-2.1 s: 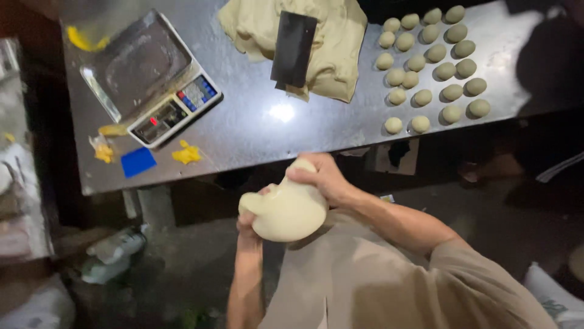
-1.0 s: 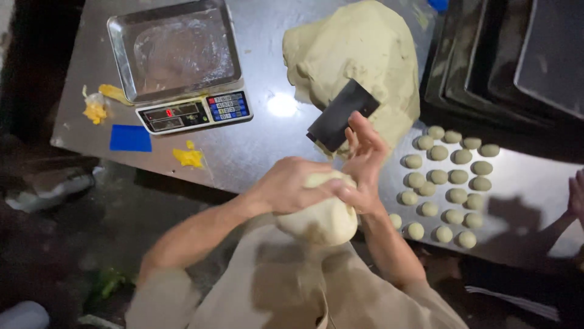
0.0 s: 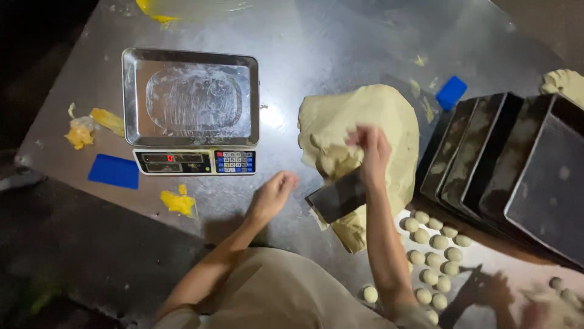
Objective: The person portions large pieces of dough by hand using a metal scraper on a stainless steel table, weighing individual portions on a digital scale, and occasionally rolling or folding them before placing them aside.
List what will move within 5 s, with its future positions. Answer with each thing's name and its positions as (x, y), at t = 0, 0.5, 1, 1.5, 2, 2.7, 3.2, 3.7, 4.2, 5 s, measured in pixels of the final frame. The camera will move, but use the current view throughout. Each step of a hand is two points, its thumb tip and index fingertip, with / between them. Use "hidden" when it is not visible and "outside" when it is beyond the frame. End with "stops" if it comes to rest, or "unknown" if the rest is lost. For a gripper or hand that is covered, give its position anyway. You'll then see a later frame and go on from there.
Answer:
metal dough scraper: (338, 197) (359, 194) (351, 222) (393, 89) (370, 77) (324, 152) (385, 179) (341, 133) (346, 162) (361, 221)
large dough mass: (358, 151) (358, 151) (358, 151) (358, 160) (362, 142) (381, 161) (372, 161) (387, 154) (393, 164) (393, 164)
rounded dough portion: hidden hidden hidden hidden hidden hidden hidden (314, 176) (307, 213) (306, 203)
left hand: (290, 180)/(292, 181) (339, 195)/(329, 185) (334, 228)/(337, 219) (354, 132)/(352, 119) (363, 98)/(356, 84) (320, 209)/(313, 185) (344, 178)/(346, 151) (321, 185)/(325, 173) (307, 249)/(304, 225) (330, 235)/(332, 219)
right hand: (375, 129)/(360, 128) (365, 235)/(357, 235) (359, 216)/(361, 203) (391, 86)/(400, 79) (360, 74)/(367, 69) (328, 152)/(329, 149) (387, 166)/(395, 157) (338, 136)/(345, 128) (349, 151)/(356, 145) (356, 208)/(369, 200)

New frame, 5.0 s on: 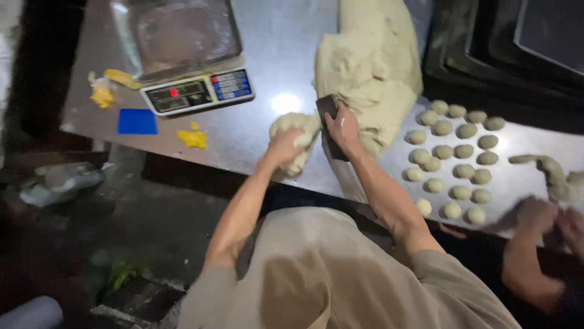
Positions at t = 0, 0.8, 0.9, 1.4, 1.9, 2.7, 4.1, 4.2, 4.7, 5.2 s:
metal dough scraper: (332, 126) (310, 167) (314, 170) (322, 155) (320, 151) (293, 119) (166, 63) (154, 58) (351, 154) (369, 157)
rounded dough portion: (294, 140) (152, 18) (166, 23) (166, 23) (171, 23) (177, 24) (166, 15) (151, 17) (178, 31) (178, 31)
left hand: (303, 146)/(304, 131) (136, 5)/outside (175, 22)/outside (305, 184)/(306, 178) (289, 187)/(283, 187) outside outside outside (327, 95)/(330, 91) (309, 164)/(306, 158)
right hand: (326, 115)/(339, 107) (307, 154)/(319, 146) (312, 156)/(324, 150) (319, 141)/(326, 135) (315, 137)/(321, 130) (289, 102)/(299, 104) (130, 31)/(127, 24) (157, 68)/(155, 48) (363, 141)/(372, 140) (377, 144)/(386, 136)

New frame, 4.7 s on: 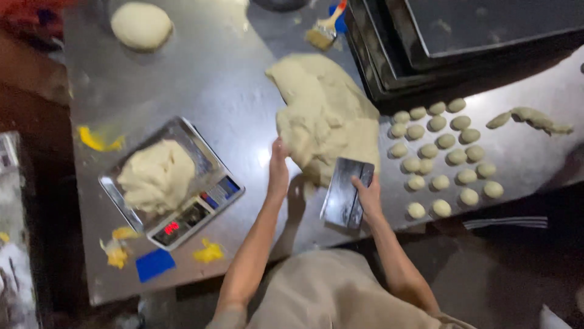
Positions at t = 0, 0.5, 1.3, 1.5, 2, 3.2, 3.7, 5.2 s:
metal dough scraper: (348, 193) (366, 191) (315, 185) (339, 180) (323, 191) (365, 209) (373, 185) (343, 188)
left hand: (300, 159)/(300, 154) (318, 222)/(313, 216) (292, 210)/(292, 208) (293, 186)/(285, 183) (299, 193)/(298, 188) (294, 177)/(285, 169) (326, 176)/(323, 166) (323, 216)/(304, 189)
right hand: (352, 178)/(359, 172) (364, 174)/(367, 163) (323, 167)/(326, 155) (347, 162)/(353, 149) (319, 176)/(327, 159) (363, 192)/(367, 180) (371, 167)/(372, 155) (344, 170)/(347, 161)

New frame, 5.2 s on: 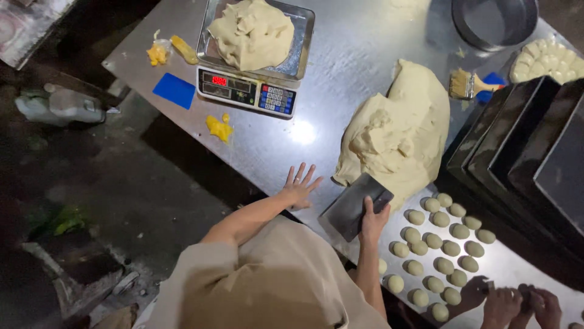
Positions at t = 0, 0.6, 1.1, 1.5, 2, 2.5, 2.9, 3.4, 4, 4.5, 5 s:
metal dough scraper: (356, 207) (364, 231) (358, 224) (319, 143) (286, 4) (272, 153) (354, 224) (374, 190) (367, 151) stops
rounded dough portion: (253, 35) (253, 35) (253, 35) (253, 35) (253, 35) (253, 35) (253, 35) (253, 35) (253, 35) (252, 21) (254, 24)
left hand: (310, 208)/(321, 176) (332, 195)/(334, 167) (345, 172)/(350, 158) (258, 36)/(261, 32) (236, 23)/(235, 14) (246, 24)/outside (353, 176)/(364, 149) (302, 201)/(304, 194) (225, 83)/(224, 74) (215, 59)/(218, 54) (237, 60)/(239, 56)
right hand: (368, 197)/(376, 195) (373, 221)/(379, 219) (369, 215)/(376, 213) (325, 130)/(338, 124) outside (270, 140)/(279, 129) (365, 215)/(373, 214) (384, 182)/(391, 178) (274, 108)/(273, 95) (226, 43)/(233, 26) (276, 27)/(267, 18)

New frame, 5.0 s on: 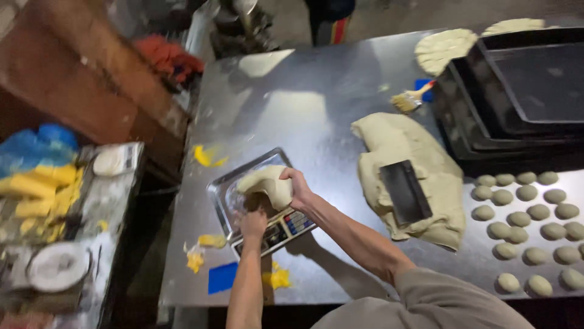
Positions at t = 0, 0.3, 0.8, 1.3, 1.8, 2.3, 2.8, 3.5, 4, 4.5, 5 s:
rounded dough portion: (267, 186) (327, 198) (356, 263) (383, 269) (350, 247) (362, 265) (420, 249) (408, 275) (422, 292) (378, 251) (272, 68)
left hand: (263, 214)/(261, 209) (281, 217)/(278, 210) (348, 247)/(367, 235) (324, 283)/(356, 261) (316, 287)/(314, 278) (338, 245)/(359, 231) (402, 266)/(399, 239) (395, 259)/(428, 250) (448, 267)/(438, 227) (430, 197)/(420, 202) (267, 158)/(272, 158)
right hand: (283, 175)/(272, 176) (333, 173)/(318, 171) (422, 234)/(392, 233) (396, 225)/(375, 234) (345, 243)/(345, 251) (435, 231)/(399, 244) (482, 228)/(451, 229) (477, 240)/(428, 236) (439, 283)/(433, 275) (412, 216)/(380, 187) (288, 69)/(280, 75)

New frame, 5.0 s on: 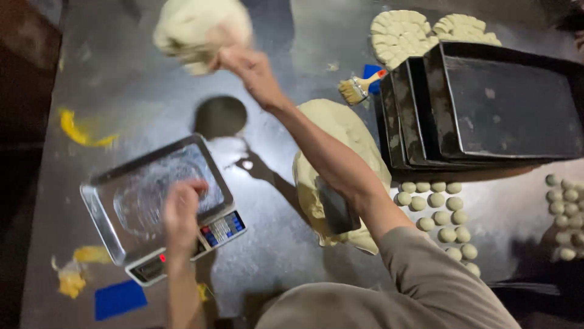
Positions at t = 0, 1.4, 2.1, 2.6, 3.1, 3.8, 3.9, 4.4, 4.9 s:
metal dough scraper: (338, 207) (344, 213) (330, 142) (321, 137) (303, 247) (353, 201) (342, 203) (326, 203) (408, 226)
large dough mass: (339, 169) (339, 169) (351, 171) (346, 164) (370, 183) (357, 171) stops
rounded dough portion: (201, 29) hidden (209, 47) (209, 47) (209, 47) (209, 47) (209, 47) (209, 47) hidden
rough dough chunk: hidden hidden hidden hidden (350, 263) (336, 242) (333, 250) (349, 268) (344, 284)
left hand: (189, 189)/(196, 184) (337, 295)/(339, 289) (334, 171)/(320, 156) (333, 161)/(324, 149) (329, 290)/(312, 276) (344, 220)/(332, 199) (337, 224)/(328, 207) (344, 267)/(330, 243) (333, 290)/(308, 274)
right hand: (224, 61)/(212, 63) (352, 224)/(357, 210) (341, 149)/(341, 145) (329, 143)/(332, 135) (311, 248)/(307, 234) (360, 213)/(364, 202) (350, 215)/(353, 207) (334, 211)/(335, 202) (413, 226)/(415, 215)

